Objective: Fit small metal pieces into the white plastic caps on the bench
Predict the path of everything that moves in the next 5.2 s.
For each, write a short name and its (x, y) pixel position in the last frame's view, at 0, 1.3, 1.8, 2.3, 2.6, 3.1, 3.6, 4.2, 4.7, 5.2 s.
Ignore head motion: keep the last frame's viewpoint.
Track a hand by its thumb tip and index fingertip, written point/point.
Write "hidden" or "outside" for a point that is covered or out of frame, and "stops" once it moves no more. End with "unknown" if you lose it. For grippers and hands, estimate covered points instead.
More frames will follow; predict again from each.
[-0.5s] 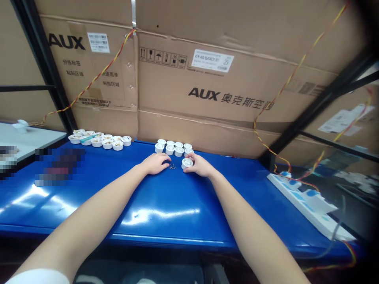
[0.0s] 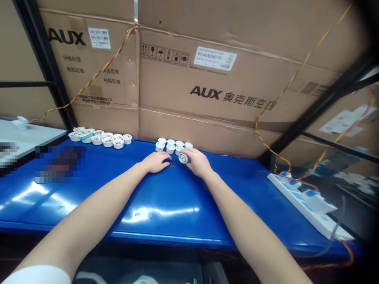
white plastic cap: (183, 158) (199, 153) stops
white plastic cap: (160, 147) (160, 147) (160, 147) (160, 147) (160, 147) (160, 147) (160, 147) (161, 146) (164, 153) (167, 154)
left hand: (169, 163)/(172, 161) (171, 165)/(174, 164) (173, 165)/(175, 164) (172, 166)/(175, 164) (172, 166)/(175, 164) (172, 166)/(175, 164) (172, 166)/(175, 164) (162, 154)/(164, 145) (164, 156)/(163, 155) (168, 158)/(167, 156)
right hand: (186, 160)/(179, 153) (202, 159)/(205, 152) (186, 164)/(191, 168) (185, 165)/(190, 167) (185, 164)/(190, 167) (185, 164)/(190, 167) (185, 164)/(190, 167) (185, 165)/(190, 167) (179, 162)/(180, 163) (176, 163)/(172, 163)

